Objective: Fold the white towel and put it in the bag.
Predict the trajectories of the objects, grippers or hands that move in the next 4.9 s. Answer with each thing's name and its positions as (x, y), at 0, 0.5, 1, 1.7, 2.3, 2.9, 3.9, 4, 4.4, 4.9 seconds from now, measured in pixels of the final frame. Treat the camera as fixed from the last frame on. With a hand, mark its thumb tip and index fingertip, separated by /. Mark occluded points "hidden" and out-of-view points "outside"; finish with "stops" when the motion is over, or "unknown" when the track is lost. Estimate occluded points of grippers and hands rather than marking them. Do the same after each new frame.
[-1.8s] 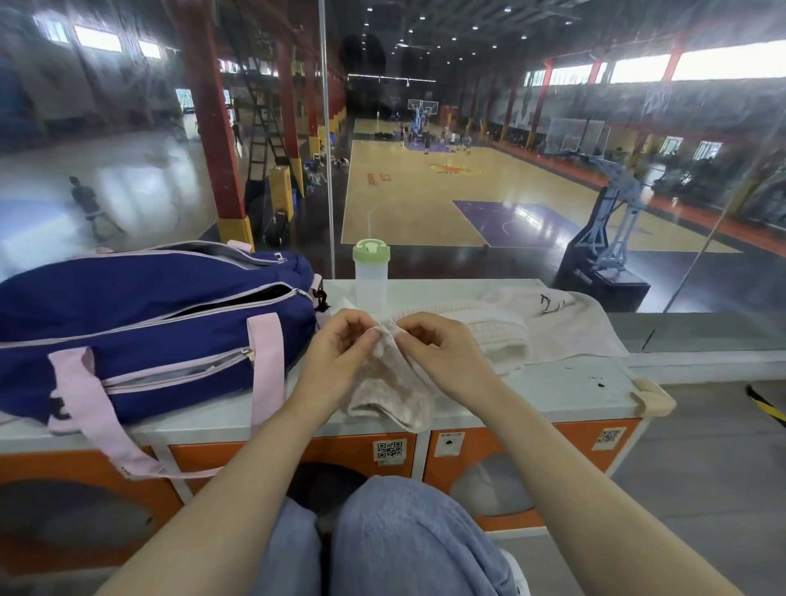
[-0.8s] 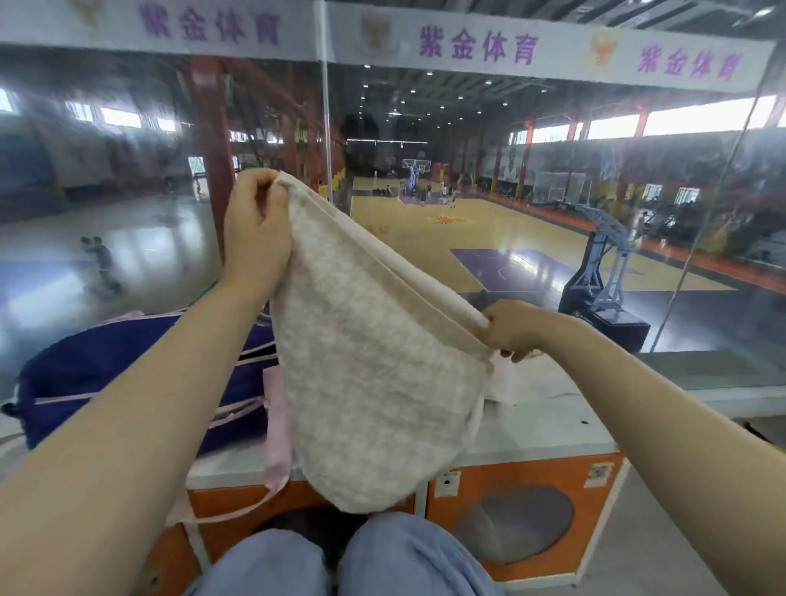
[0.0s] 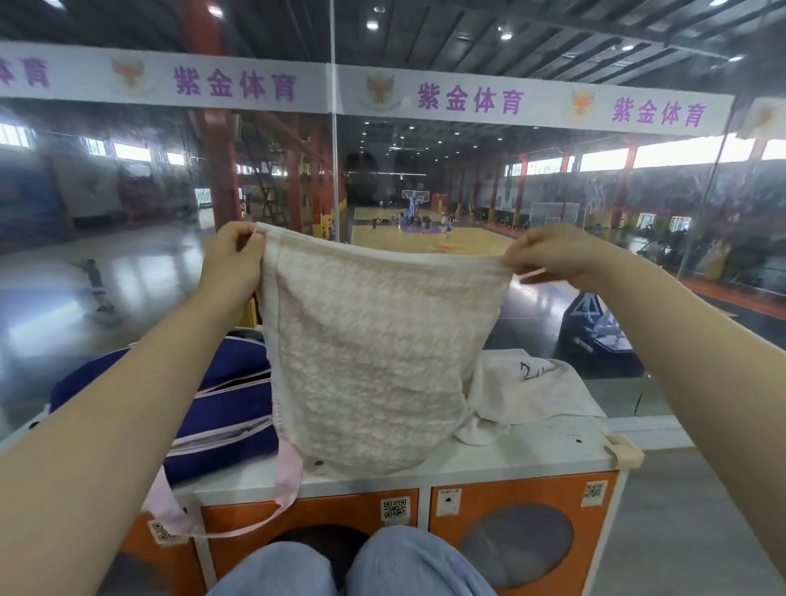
white towel with beige houndstooth pattern: (375, 347) (400, 315) (381, 374) (362, 346) (421, 376) (423, 388) (440, 405) (452, 401) (409, 407) (392, 417)
left hand: (256, 231)/(265, 228) (255, 217)/(263, 212) (358, 227)/(368, 230) (255, 220)/(265, 230) (312, 264)/(313, 263) (339, 341)/(341, 339) (428, 413)/(421, 383) (441, 430)/(432, 397) (364, 385)/(375, 385) (360, 401)/(349, 399)
right hand: (505, 258)/(506, 257) (523, 180)/(520, 183) (445, 232)/(429, 228) (502, 279)/(517, 288) (538, 266)/(536, 266) (512, 360)/(513, 356) (506, 398)/(510, 396) (508, 379)/(509, 373) (406, 360)/(408, 355) (398, 396)/(385, 392)

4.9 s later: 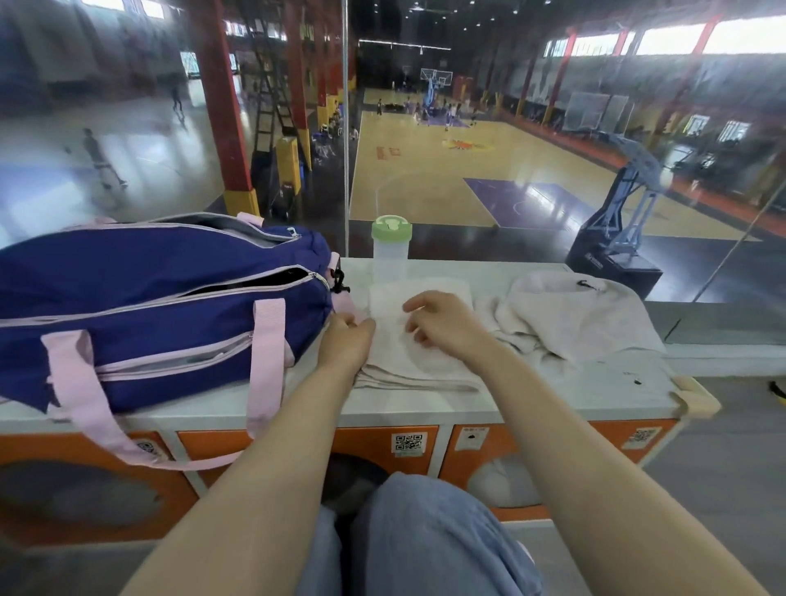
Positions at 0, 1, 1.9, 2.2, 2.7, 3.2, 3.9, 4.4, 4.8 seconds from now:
white towel with beige houndstooth pattern: (411, 342) (397, 321) (137, 337) (151, 344) (169, 354) (120, 333) (49, 281) (109, 255) (120, 261)
navy duffel bag with pink straps: (162, 315) (135, 315) (121, 312) (140, 310) (143, 313) (142, 316) (159, 293) (173, 304) (167, 290)
left hand: (371, 320)/(356, 314) (245, 290)/(262, 270) (48, 327)/(8, 354) (53, 343)/(38, 326) (55, 346)/(32, 300) (34, 311)/(15, 220) (29, 280)/(34, 212) (24, 298)/(39, 211) (3, 273)/(36, 198)
right hand: (422, 318)/(404, 311) (410, 279)/(391, 266) (132, 276)/(143, 277) (152, 276)/(156, 279) (190, 282)/(179, 283) (121, 259)/(113, 256) outside/(6, 248) (28, 295)/(28, 260) (27, 294)/(31, 254)

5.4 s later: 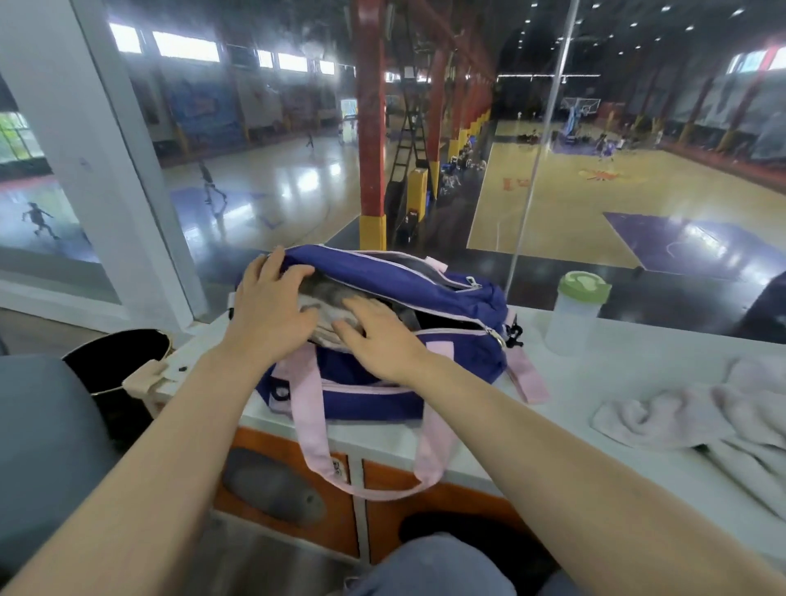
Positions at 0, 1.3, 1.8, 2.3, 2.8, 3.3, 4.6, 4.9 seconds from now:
white towel with beige houndstooth pattern: (329, 313) (345, 324) stops
white towel with black lettered band: (712, 424) outside (751, 446) (716, 430) (727, 451) (751, 459) (741, 481) (736, 481)
navy duffel bag with pink straps: (381, 334) (419, 354) stops
left hand: (310, 307)/(311, 263) (633, 432)/(655, 425) (587, 375)/(599, 376) (554, 372)/(554, 362) (658, 401)/(668, 401) (642, 422)/(653, 424) (745, 408)/(771, 407) (743, 416)/(766, 410)
right hand: (336, 320)/(342, 297) outside outside outside outside outside (772, 399)/(761, 391) (754, 413)/(751, 407)

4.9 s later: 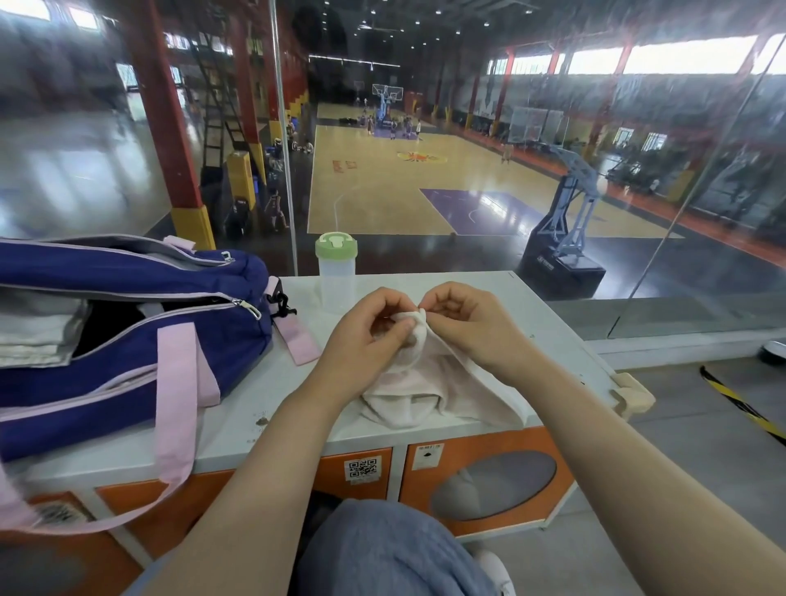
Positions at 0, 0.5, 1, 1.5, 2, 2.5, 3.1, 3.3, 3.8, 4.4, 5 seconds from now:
white towel with black lettered band: (432, 375) (430, 380) (426, 361) (404, 355) (353, 297) (357, 245) (401, 339) (392, 334) (395, 329) (396, 366) (406, 364)
left hand: (410, 321)/(419, 312) (406, 322)/(426, 307) (382, 301)/(394, 289) (325, 263)/(329, 252) (197, 143)/(203, 137) outside (252, 163)/(256, 164) (281, 204)/(279, 205) (283, 265)/(286, 258) (284, 396)/(296, 389) (375, 366)/(383, 349)
right hand: (421, 317)/(420, 313) (426, 314)/(439, 316) (439, 406)/(431, 387) (490, 334)/(463, 338) (498, 220)/(508, 232) (567, 53)/(562, 79) (545, 188)/(536, 201) (515, 225)/(505, 236) (510, 276)/(500, 290) (515, 412)/(501, 384) (520, 388)/(504, 378)

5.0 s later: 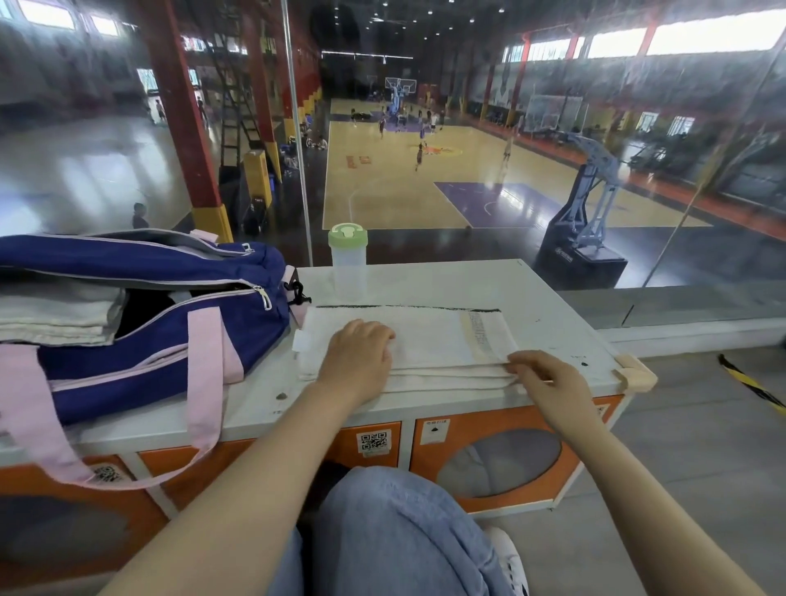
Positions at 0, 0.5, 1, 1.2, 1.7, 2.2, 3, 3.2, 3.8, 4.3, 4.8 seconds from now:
white towel with black lettered band: (415, 345) (410, 346) (368, 342) (379, 330) (374, 334) (364, 325) (351, 347) (354, 342) (172, 305) (115, 327) (111, 325)
left hand: (386, 346)/(393, 332) (398, 361)/(398, 333) (312, 313)/(318, 298) (292, 323)/(307, 324) (304, 332)/(313, 324) (301, 334)/(314, 342) (338, 343)/(323, 335) (335, 345)/(331, 325) (88, 243)/(67, 234) (65, 290)/(46, 276) (97, 250)/(82, 269)
right hand: (523, 366)/(507, 358) (492, 356)/(519, 374) (394, 293)/(395, 277) (323, 314)/(315, 307) (332, 349)/(359, 328) (324, 309)/(328, 301) (370, 327)/(395, 329) (375, 311)/(376, 323) (198, 268)/(220, 253) (146, 290)/(168, 232) (120, 346)/(112, 310)

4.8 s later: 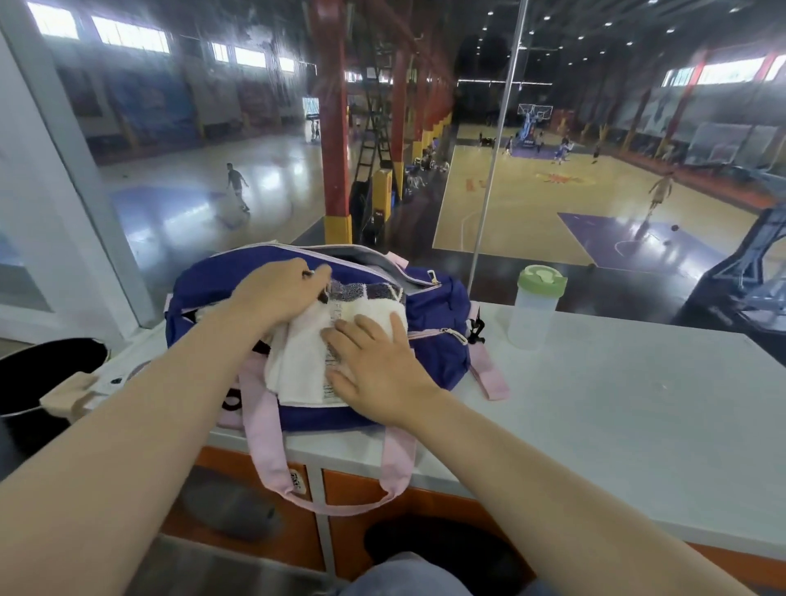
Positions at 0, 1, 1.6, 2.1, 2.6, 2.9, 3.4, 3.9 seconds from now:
white towel with black lettered band: (325, 344) (333, 353) (322, 375) (344, 329) (361, 331) (366, 343) (358, 352) (361, 320)
left hand: (324, 270)/(305, 284) (299, 291)/(301, 293) (321, 248)/(307, 234) (329, 210)/(328, 218) (343, 277)/(363, 231) (324, 284)/(350, 253) (324, 220)/(341, 213) (311, 206)/(332, 200)
right hand: (331, 368)/(326, 329) (341, 310)/(335, 303) (316, 324)/(298, 305) (338, 274)/(335, 249) (383, 300)/(385, 307) (367, 301)/(364, 285) (350, 305)/(345, 294) (367, 299)/(373, 275)

